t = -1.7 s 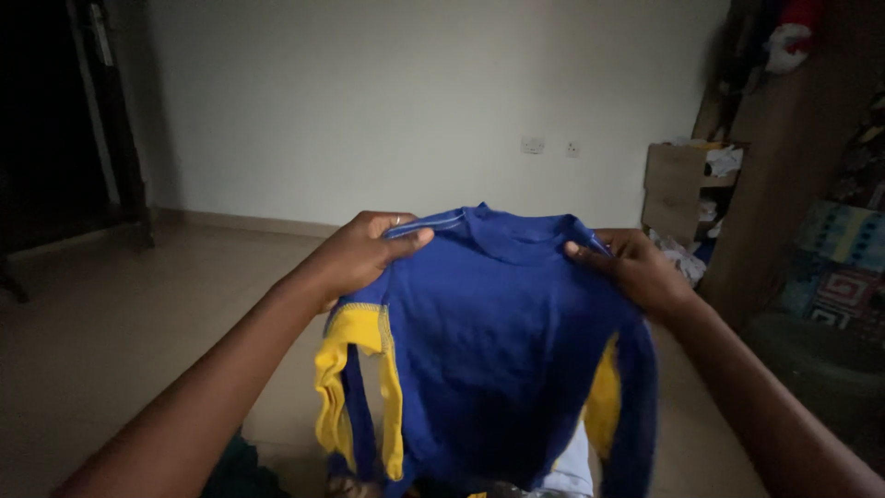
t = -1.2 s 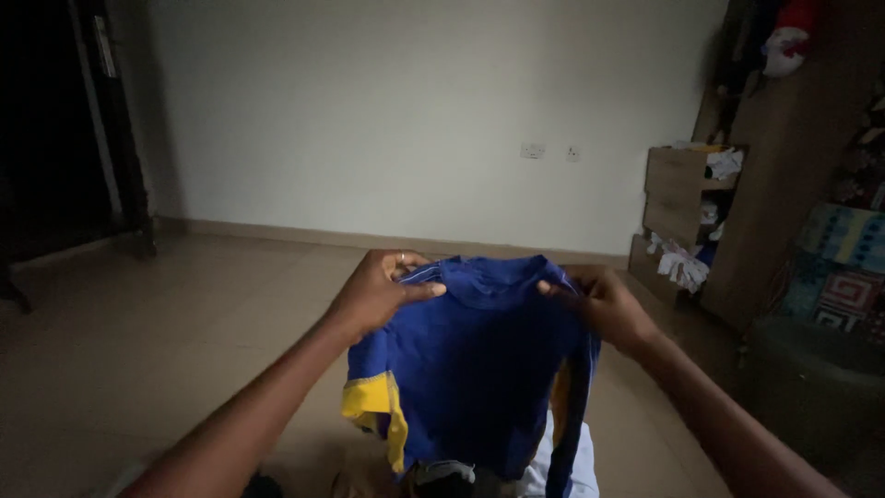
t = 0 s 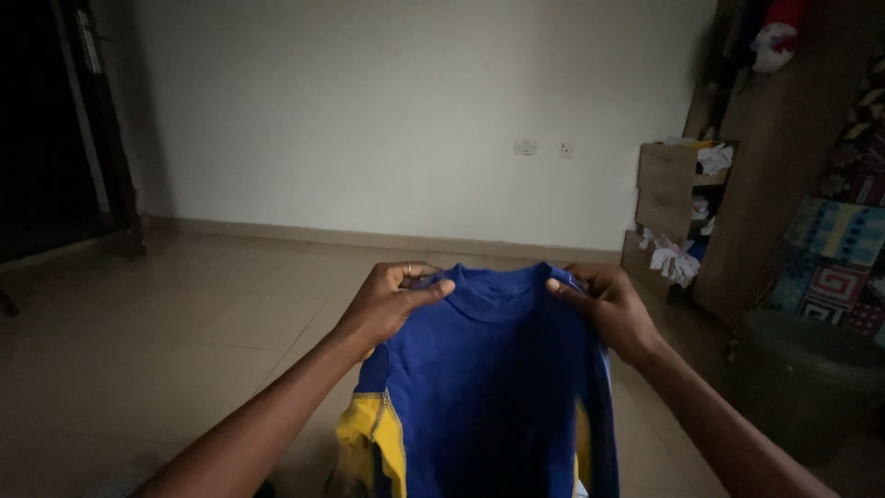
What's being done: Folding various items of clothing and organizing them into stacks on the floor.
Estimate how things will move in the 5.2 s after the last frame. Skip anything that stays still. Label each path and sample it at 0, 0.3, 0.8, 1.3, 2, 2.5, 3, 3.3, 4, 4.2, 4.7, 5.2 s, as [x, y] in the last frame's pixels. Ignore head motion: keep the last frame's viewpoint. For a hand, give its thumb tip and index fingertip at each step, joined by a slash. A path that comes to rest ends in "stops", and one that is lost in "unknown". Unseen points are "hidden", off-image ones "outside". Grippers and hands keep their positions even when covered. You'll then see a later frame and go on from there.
blue and yellow long-sleeved shirt: [484, 387] [484, 385] [481, 397] [459, 414] [471, 385] [508, 381] [508, 388] [512, 380] [509, 377] [508, 373] [496, 356] [486, 376]
left hand: [453, 292]/[448, 292] [438, 280]/[447, 281] [470, 298]/[444, 319] [467, 300]/[446, 316] [468, 287]/[474, 282] [472, 311]/[471, 313] [460, 373]/[440, 364] [454, 362]/[448, 345] [465, 370]/[454, 361] [460, 343]/[453, 347] [492, 324]/[480, 320] [483, 325]/[492, 311]
right hand: [558, 285]/[557, 297] [554, 284]/[551, 301] [501, 293]/[505, 302] [475, 322]/[465, 308] [492, 301]/[487, 306] [501, 279]/[499, 285] [512, 281]/[518, 279] [512, 273]/[524, 281] [520, 261]/[518, 262] [525, 263]/[521, 273] [526, 268]/[524, 276] [516, 287]/[497, 302]

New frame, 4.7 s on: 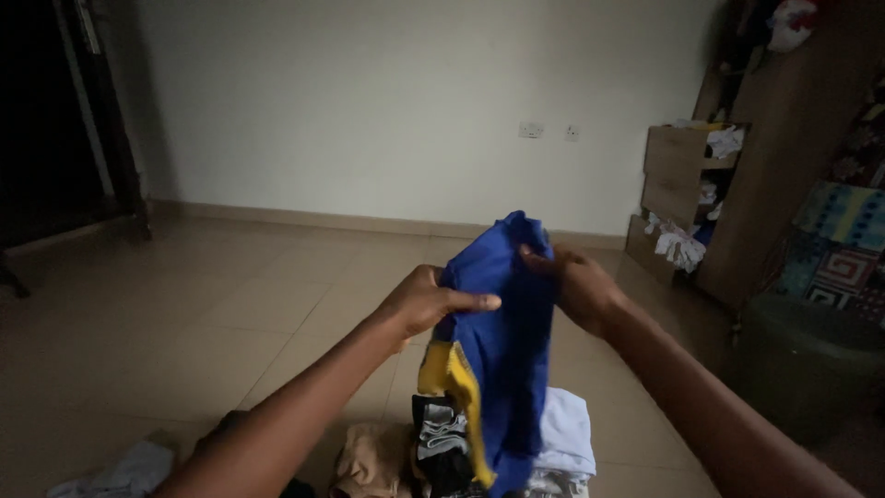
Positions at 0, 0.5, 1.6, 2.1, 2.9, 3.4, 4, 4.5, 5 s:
blue and yellow long-sleeved shirt: [498, 339] [487, 359] [474, 361] [488, 368] [474, 374] [507, 329] [469, 317] [475, 328] [482, 336]
left hand: [494, 306]/[481, 302] [485, 307]/[494, 293] [460, 265]/[465, 313] [475, 307]/[462, 314] [480, 293]/[467, 315] [511, 432]/[484, 310] [451, 306]/[463, 309] [457, 292]/[475, 306] [460, 312]/[456, 318]
right hand: [528, 250]/[526, 259] [518, 269]/[499, 285] [506, 337]/[498, 330] [527, 325]/[519, 327] [507, 344]/[501, 326] [516, 312]/[510, 321] [525, 302]/[540, 292] [523, 311]/[508, 309] [532, 311]/[519, 317]

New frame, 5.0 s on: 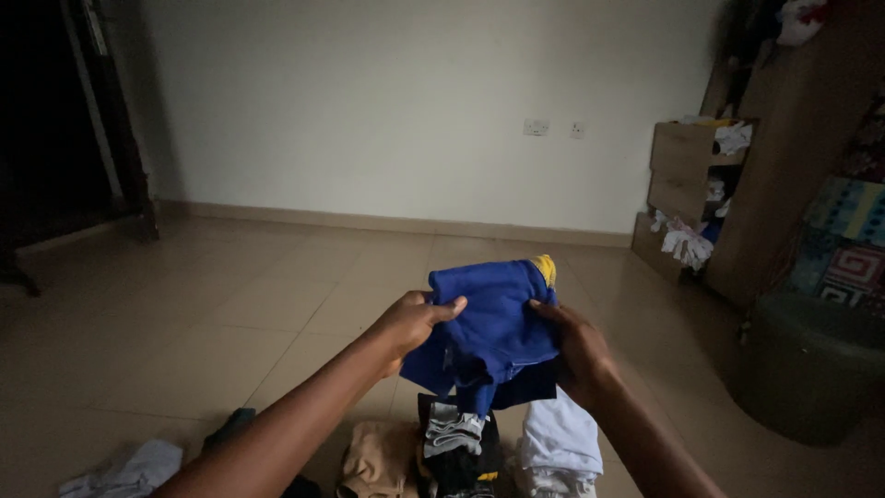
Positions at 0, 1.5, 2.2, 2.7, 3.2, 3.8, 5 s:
blue and yellow long-sleeved shirt: [488, 329] [483, 324] [494, 328] [465, 326] [419, 309] [418, 325] [458, 420]
small folded grey garment: [454, 430] [454, 430] [454, 430] [454, 430] [454, 430] [445, 412] [545, 341]
left hand: [466, 305]/[462, 312] [467, 343]/[445, 322] [467, 368]/[448, 335] [438, 356]/[427, 341] [412, 298]/[396, 300] [409, 310]/[397, 314] [436, 410]/[451, 422]
right hand: [538, 305]/[525, 311] [511, 328]/[505, 333] [524, 330]/[521, 334] [480, 349]/[476, 343] [467, 411]/[460, 363] [467, 426]/[459, 410] [570, 370]/[573, 349]

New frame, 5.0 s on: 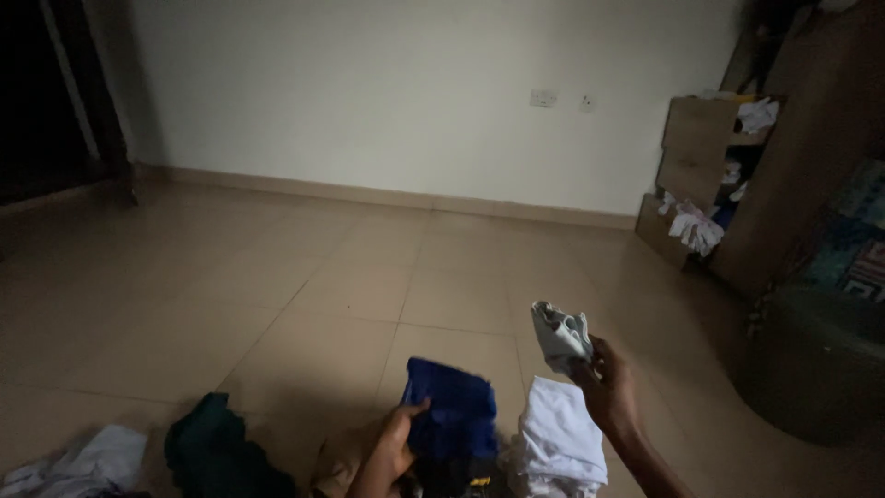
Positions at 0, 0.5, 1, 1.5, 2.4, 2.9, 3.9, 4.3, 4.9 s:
blue and yellow long-sleeved shirt: [451, 408] [457, 425] [445, 440] [448, 436] [446, 435] [451, 430] [443, 437] [441, 435] [463, 432]
small folded grey garment: [563, 339] [518, 365] [469, 398] [465, 400] [460, 397] [469, 393] [469, 395] stops
left hand: [429, 397]/[444, 409] [440, 447]/[433, 417] [424, 436]/[427, 436] [429, 409]/[424, 424] [412, 425]/[404, 420] [421, 415]/[413, 423] [418, 415]/[414, 415] [411, 422]/[412, 416] [459, 406]/[445, 379]
right hand: [576, 363]/[581, 340] [536, 387]/[538, 361] [484, 424]/[471, 388] [479, 438]/[462, 411] [475, 423]/[469, 400] [478, 432]/[465, 404] [480, 428]/[469, 396] [477, 446]/[466, 412] [476, 446]/[465, 417]

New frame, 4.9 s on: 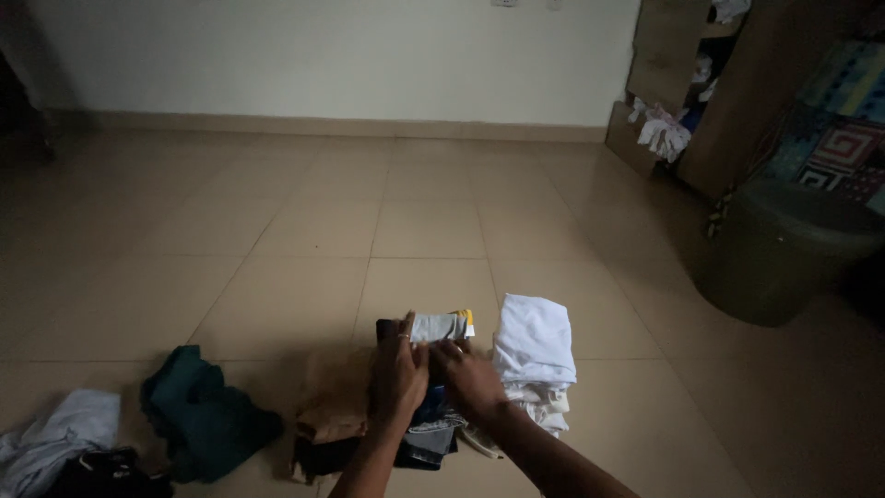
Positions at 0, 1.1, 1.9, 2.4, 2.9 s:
left hand: [426, 339]/[410, 314] [420, 347]/[415, 325] [459, 347]/[442, 316] [456, 352]/[441, 319] [449, 352]/[434, 320]
right hand: [449, 375]/[436, 349] [454, 379]/[445, 335] [470, 383]/[474, 344] [507, 448]/[508, 418] [498, 455]/[498, 426]

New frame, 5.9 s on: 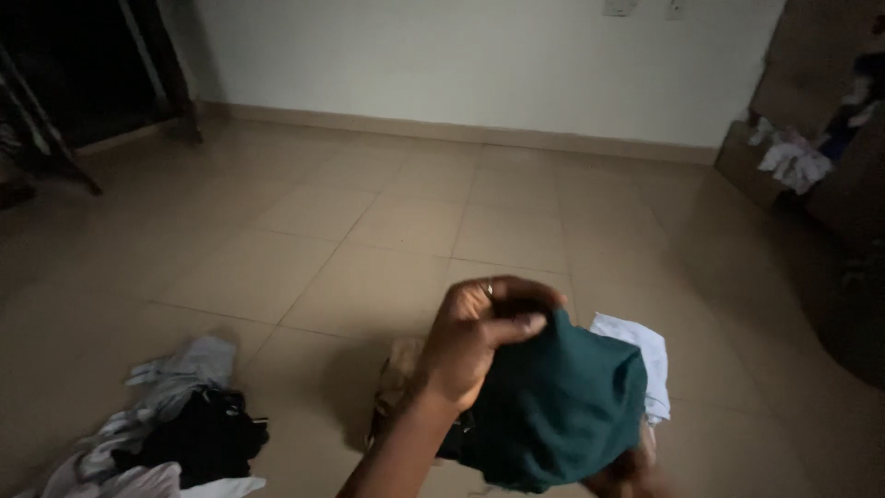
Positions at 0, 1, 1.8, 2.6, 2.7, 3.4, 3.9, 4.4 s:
dark green shorts: [556, 401] [618, 412] [602, 406] [590, 367] [595, 367] [579, 387] [563, 379] [589, 386]
left hand: [536, 324]/[550, 302] [638, 404]/[572, 338] [594, 317]/[578, 327] [577, 321]/[572, 326] [586, 323]/[588, 320] [580, 306]/[574, 298] [570, 307]/[566, 298] [562, 314]/[564, 291]
right hand: [601, 444]/[533, 445] [673, 361]/[644, 378] [628, 390]/[629, 398] [636, 385]/[639, 371] [637, 378]/[635, 366] [692, 326]/[656, 324] [626, 349]/[652, 301] [677, 340]/[664, 343]

